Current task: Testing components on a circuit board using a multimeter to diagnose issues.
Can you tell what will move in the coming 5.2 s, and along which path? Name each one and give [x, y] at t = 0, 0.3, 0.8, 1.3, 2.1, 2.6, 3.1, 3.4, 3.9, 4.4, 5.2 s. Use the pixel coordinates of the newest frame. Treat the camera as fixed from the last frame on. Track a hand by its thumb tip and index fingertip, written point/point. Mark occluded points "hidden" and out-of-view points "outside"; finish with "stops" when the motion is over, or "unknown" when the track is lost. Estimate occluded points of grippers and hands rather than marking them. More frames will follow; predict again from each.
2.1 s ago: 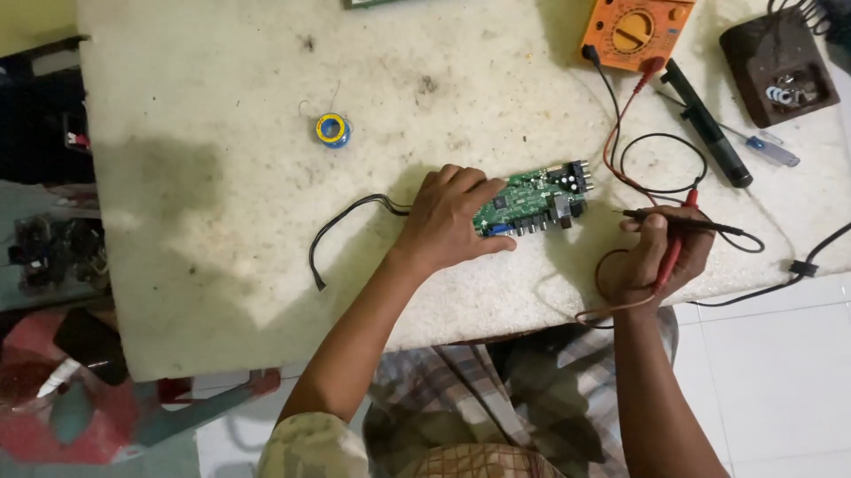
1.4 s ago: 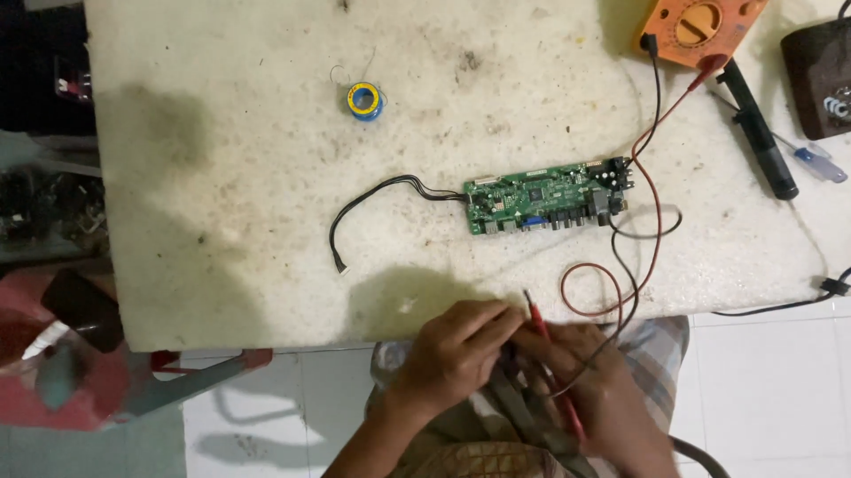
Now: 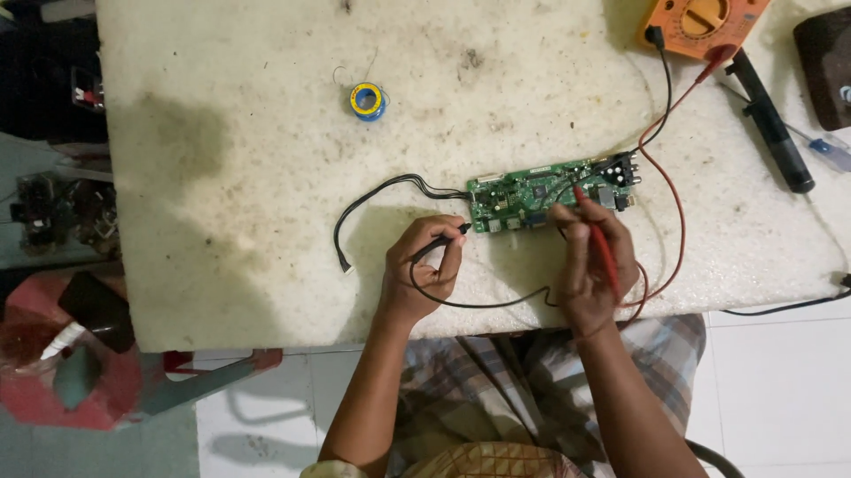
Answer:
red multimeter probe: [598, 242] [609, 222] [565, 225] [558, 226] [559, 215] [560, 216] [556, 218] [561, 217] [560, 214] [554, 225] [559, 219]
right hand: [578, 222]/[583, 204] [579, 203]/[578, 182] [529, 221]/[556, 215] [521, 222]/[548, 215] [530, 213]/[551, 205] [527, 214]/[551, 207] [523, 216]/[547, 209] [526, 214]/[550, 209] [524, 213]/[549, 205] [516, 220]/[539, 213] [522, 217]/[540, 208]

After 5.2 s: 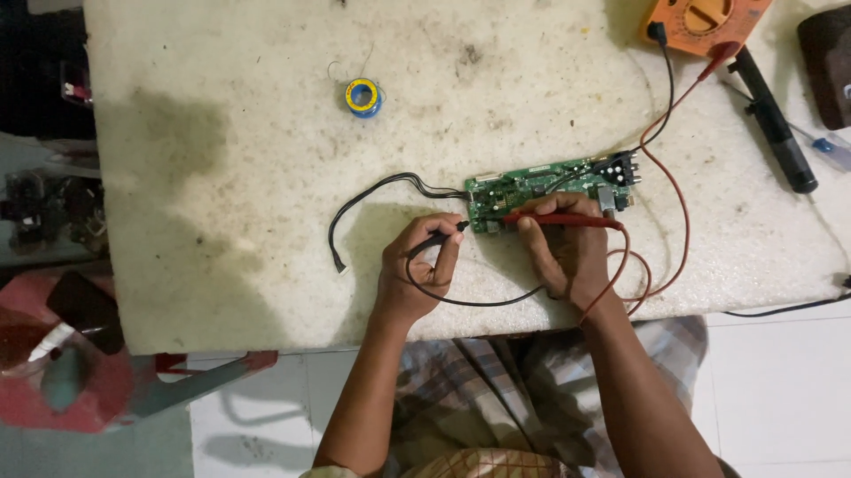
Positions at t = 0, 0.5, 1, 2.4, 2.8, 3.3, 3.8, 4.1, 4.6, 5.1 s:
black multimeter probe: [436, 239] [435, 238] [436, 236] [435, 236] [436, 235] [437, 234] [436, 235] [435, 234] [437, 235] [415, 224]
left hand: [461, 229]/[455, 232] [461, 230]/[453, 231] [458, 230]/[451, 229] [457, 229]/[448, 232] [457, 229]/[449, 232] [459, 228]/[450, 231] [457, 229]/[448, 232] [457, 228]/[448, 231] [458, 228]/[449, 231] [422, 215]/[437, 219]

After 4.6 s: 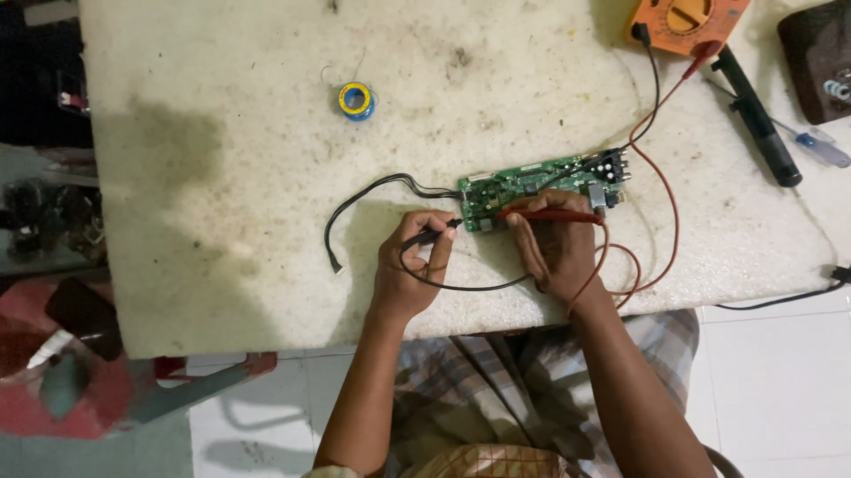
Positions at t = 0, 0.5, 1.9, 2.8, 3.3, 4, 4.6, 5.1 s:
red multimeter probe: [548, 214] [553, 212] [506, 199] [507, 198] [508, 196] [578, 225] [547, 259] [523, 251]
black multimeter probe: [429, 234] [408, 224] [449, 219] [452, 229] [445, 238] [411, 225] [421, 226] [414, 203]
black connector cable: [362, 191] [362, 191] [359, 202] [360, 202] [360, 211] [353, 206] stops
left hand: [451, 227]/[441, 230] [415, 214]/[429, 218] [459, 207]/[458, 198] [458, 210]/[461, 202] [455, 212]/[464, 202] [396, 202]/[396, 161] [446, 216]/[435, 214] [436, 199]/[426, 187]
right hand: [505, 212]/[522, 217] [505, 210]/[518, 195] [470, 221]/[482, 183] [470, 217]/[480, 181] [470, 216]/[479, 178] [558, 218]/[541, 197] [528, 251]/[530, 241] [496, 242]/[496, 232]

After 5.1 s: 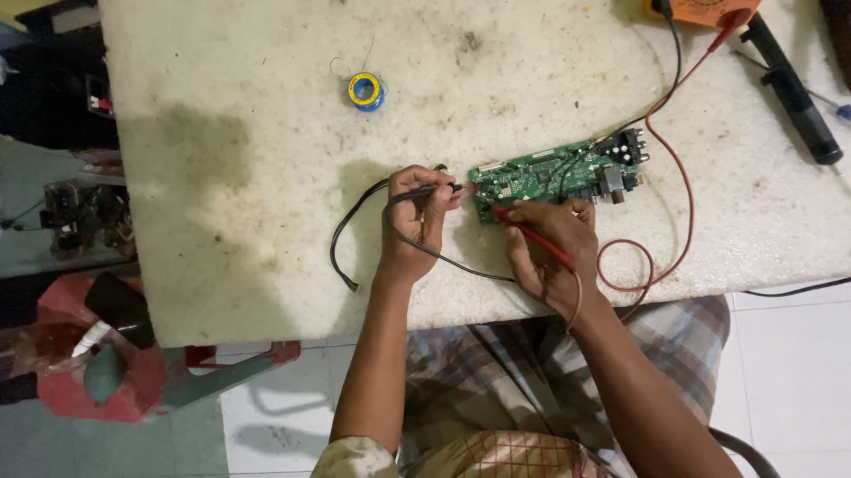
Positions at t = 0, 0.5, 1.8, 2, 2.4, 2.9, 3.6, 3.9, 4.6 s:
red multimeter probe: [535, 238] [551, 229] [416, 246] [421, 241] [423, 237] [441, 235] stops
black multimeter probe: [424, 193] [429, 200] [534, 255] [541, 253] [551, 240] [542, 228] stops
left hand: [446, 187]/[436, 176] [458, 196]/[443, 183] [437, 204]/[443, 176] [452, 205]/[443, 187] [457, 207]/[450, 183] [473, 205]/[467, 188] stops
right hand: [507, 229]/[506, 219] [529, 222]/[532, 210] [512, 250]/[527, 246] [518, 240]/[519, 232] [525, 220]/[524, 216] stops

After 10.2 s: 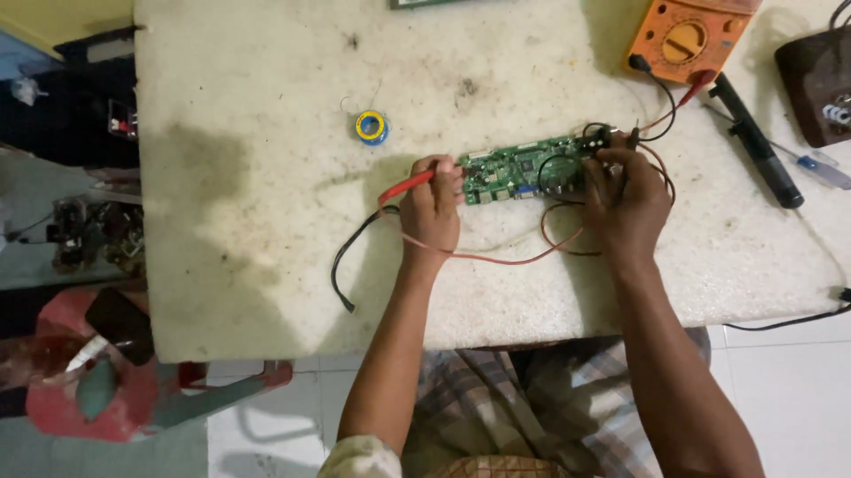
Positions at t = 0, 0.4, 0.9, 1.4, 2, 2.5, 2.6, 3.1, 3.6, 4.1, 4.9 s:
red multimeter probe: [412, 182] [418, 202] [421, 200] stops
black multimeter probe: [605, 179] [574, 186] [534, 195] [531, 195] stops
right hand: [587, 163]/[600, 154] [784, 251]/[757, 219] [517, 194]/[518, 184] [509, 190]/[506, 179] stops

